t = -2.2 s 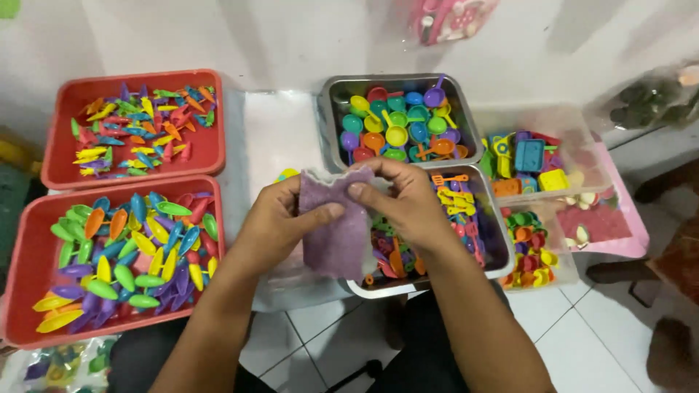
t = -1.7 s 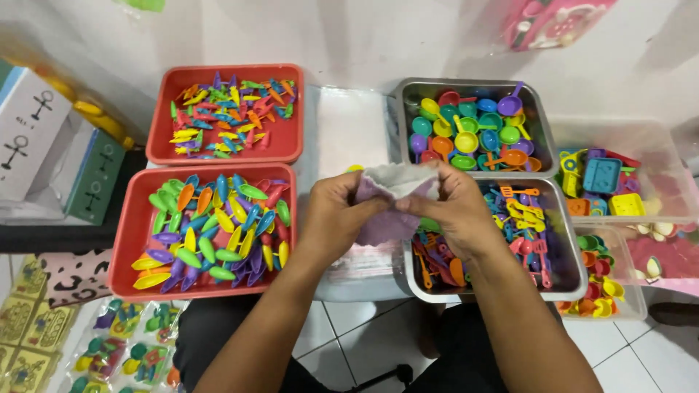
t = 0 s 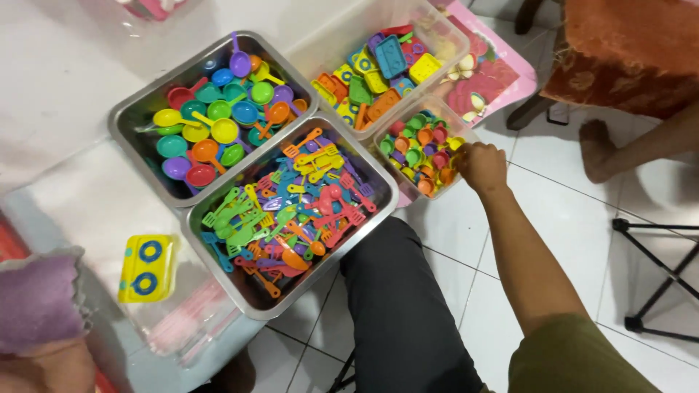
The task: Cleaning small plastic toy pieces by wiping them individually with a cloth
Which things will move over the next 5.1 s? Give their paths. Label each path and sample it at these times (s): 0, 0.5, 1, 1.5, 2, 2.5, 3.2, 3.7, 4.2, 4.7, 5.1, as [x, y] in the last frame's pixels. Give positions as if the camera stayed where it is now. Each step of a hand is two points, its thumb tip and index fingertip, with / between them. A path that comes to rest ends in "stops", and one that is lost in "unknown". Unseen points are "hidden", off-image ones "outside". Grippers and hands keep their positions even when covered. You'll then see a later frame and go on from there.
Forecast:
purple cloth: hidden hidden hidden outside [3, 315] [25, 292] [29, 284] outside [47, 284] [80, 273] [74, 284]
small orange toy pot: hidden hidden hidden hidden hidden hidden [481, 109] [31, 300] [127, 232] [142, 216] [109, 255]
right hand: [460, 164]/[459, 155] [430, 163]/[437, 149] [418, 158]/[425, 151] [424, 172]/[423, 156] [446, 155]/[451, 143] [441, 138]/[435, 122] [495, 104]/[475, 95] [46, 323]/[0, 290] [126, 264]/[108, 215] [144, 248]/[125, 205] [113, 278]/[83, 232]

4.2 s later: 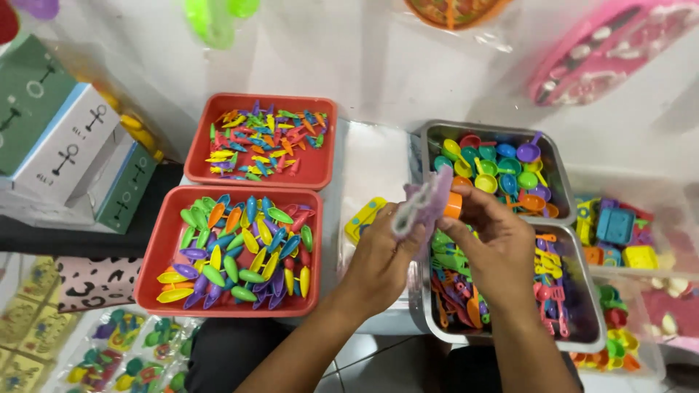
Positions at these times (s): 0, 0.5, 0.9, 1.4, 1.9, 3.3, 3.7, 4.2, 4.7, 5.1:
purple cloth: [424, 205] [435, 212] [401, 211] [406, 210] [384, 197] [404, 204] [399, 201] [399, 211] [394, 210] [399, 222]
small orange toy pot: [451, 205] [457, 202] [434, 211] [431, 212] [456, 195] [446, 189] [425, 199] [415, 215] [405, 216] [400, 227]
left hand: [422, 225]/[431, 229] [424, 238]/[443, 201] [387, 204]/[404, 203] [403, 223]/[395, 171] [375, 199]/[394, 197] [391, 207]/[410, 225] [393, 214]/[402, 241] [382, 199]/[400, 226] [377, 195]/[398, 217] [380, 201]/[402, 220]
right hand: [432, 222]/[446, 188] [445, 220]/[449, 188] [422, 225]/[435, 188] [423, 223]/[427, 193] [436, 205]/[452, 179] [432, 203]/[454, 175] [407, 216]/[430, 182] [401, 230]/[416, 192] [407, 230]/[414, 187] [402, 242]/[401, 238]

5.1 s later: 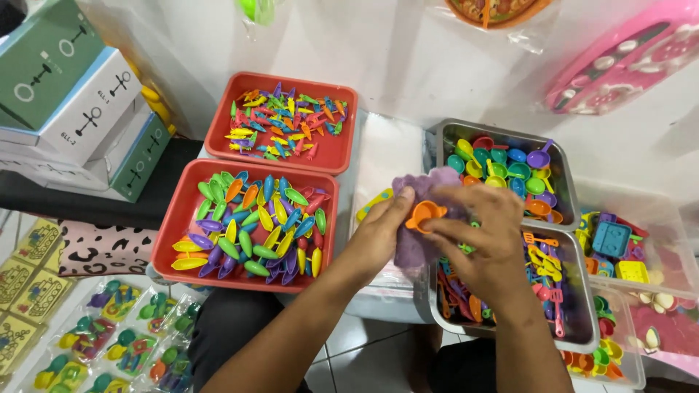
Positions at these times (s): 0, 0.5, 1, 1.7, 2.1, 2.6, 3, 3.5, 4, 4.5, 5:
purple cloth: [422, 213] [441, 185] [465, 195] [424, 209] [435, 226] [433, 224] [432, 212] [433, 217] [423, 197] [405, 204] [421, 206]
small orange toy pot: [425, 216] [461, 194] [450, 206] [433, 225] [429, 243] hidden hidden hidden hidden [419, 195] [434, 212]
left hand: [405, 190]/[424, 211] [438, 212]/[438, 243] [425, 217]/[461, 188] [410, 198]/[428, 201] [419, 206]/[432, 249] [428, 217]/[432, 238] [423, 216]/[420, 214] [413, 219]/[423, 208] [418, 203]/[424, 202] [409, 190]/[409, 204] [421, 217]/[423, 207]
right hand: [425, 231]/[425, 227] [446, 209]/[453, 204] [450, 214]/[476, 183] [419, 229]/[432, 201] [426, 253]/[436, 208] [453, 215]/[458, 205] [443, 222]/[447, 215] [440, 225]/[441, 218] [449, 209]/[454, 202] [422, 219]/[428, 211] [433, 219]/[436, 194]

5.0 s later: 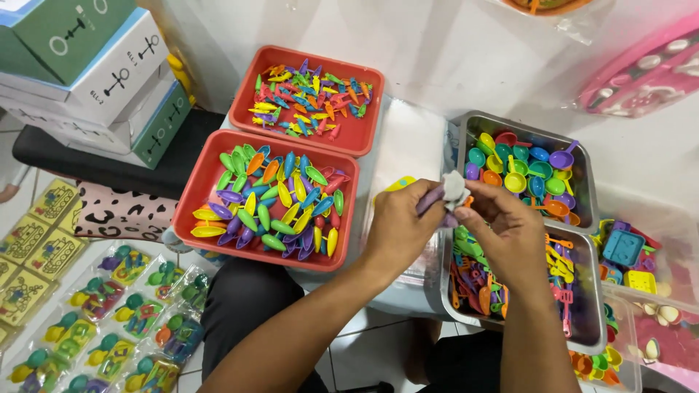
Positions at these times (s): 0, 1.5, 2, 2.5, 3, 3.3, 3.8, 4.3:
purple cloth: [446, 196] [329, 137] [350, 135] [395, 161] [402, 156] [407, 157] [423, 178] [458, 167]
yellow toy stove: [398, 186] [402, 187] hidden hidden hidden [393, 154] stops
small orange toy pot: [467, 201] [420, 185] [425, 166] [429, 148] stops
teal toy frying pan: hidden hidden hidden hidden hidden [554, 151] [443, 177] [471, 175]
left hand: [444, 207]/[447, 197] [248, 100]/[322, 85] [367, 137]/[361, 118] [414, 153]/[409, 152] [419, 150]/[412, 151] [421, 160]/[415, 158] [432, 156]/[434, 178] [448, 194]/[457, 181]
right hand: [455, 210]/[461, 185] [417, 206]/[404, 168] [429, 161]/[433, 110] [553, 173]/[545, 153] [544, 170]/[537, 160] [563, 149]/[556, 139] [455, 186]/[454, 161] [471, 192]/[458, 201]

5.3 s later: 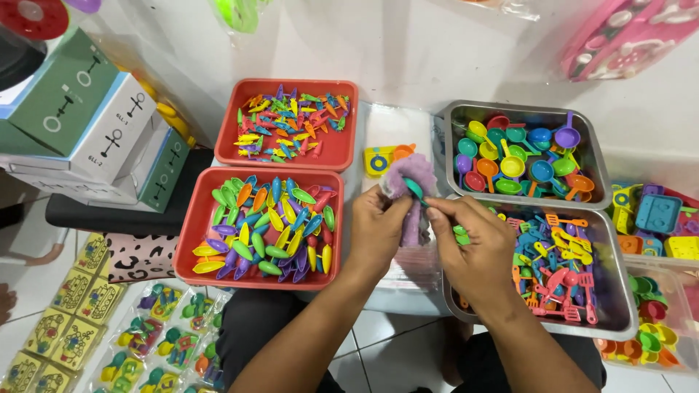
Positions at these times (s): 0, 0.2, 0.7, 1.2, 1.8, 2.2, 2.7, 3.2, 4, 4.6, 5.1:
purple cloth: [411, 191] [418, 187] [434, 205] [429, 190] [435, 200] [407, 197] [362, 176] [364, 162] [350, 154] [372, 167] [381, 172]
teal toy frying pan: [415, 190] [428, 192] [430, 189] [433, 186] [458, 195] [524, 169] [391, 186] stops
green toy utensil set: hidden hidden hidden hidden hidden hidden hidden hidden [483, 246] [490, 245] [497, 246]
left hand: [408, 199]/[413, 198] [409, 195]/[417, 190] [415, 196]/[419, 190] [426, 192]/[432, 213] [442, 209]/[419, 234] [405, 204]/[412, 210] [335, 146]/[352, 144] [349, 143]/[362, 147] [334, 140]/[352, 140] [364, 155]/[378, 158] [376, 159]/[385, 168]
right hand: [433, 205]/[424, 204] [444, 206]/[435, 209] [453, 213]/[443, 214] [436, 221]/[426, 221] [467, 202]/[460, 195] [529, 171]/[529, 156] [437, 213]/[434, 206] [538, 237]/[533, 221] [502, 257]/[500, 231] [486, 259]/[492, 246] [504, 266]/[498, 235]

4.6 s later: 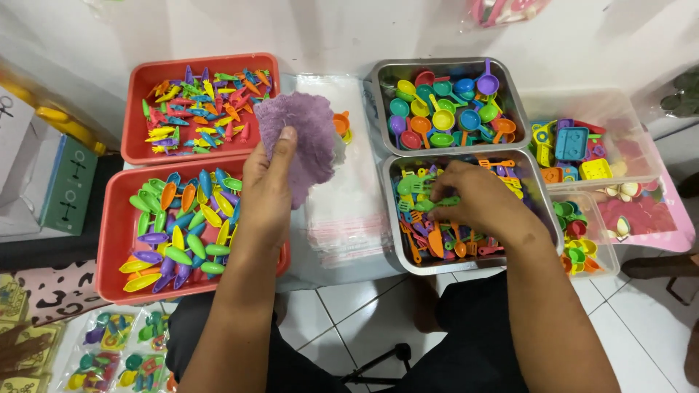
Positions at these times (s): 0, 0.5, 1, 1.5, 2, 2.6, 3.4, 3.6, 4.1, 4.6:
purple cloth: [299, 142] [310, 145] [331, 155] [358, 177] [373, 184] [373, 199] [359, 192] [361, 180] [359, 178] [365, 172]
green toy utensil set: [437, 203] [443, 203] [426, 191] [394, 194] [392, 185] [400, 194] [387, 203] [379, 194] [389, 161] [389, 162]
left hand: [287, 129]/[305, 131] [302, 132]/[314, 140] [325, 149]/[341, 153] [384, 190]/[369, 189] [364, 168]/[376, 184] [377, 195]/[378, 205] [359, 176]/[364, 192] [350, 164]/[359, 190] [334, 158]/[344, 173] [336, 176]/[350, 177]
right hand: [435, 217]/[439, 204] [452, 221]/[443, 192] [445, 193]/[448, 171] [390, 178]/[392, 160] [391, 166]/[393, 149] [394, 170]/[391, 159] [384, 193]/[369, 169] [391, 188]/[385, 179] [415, 158]/[418, 151] [412, 162]/[417, 156]

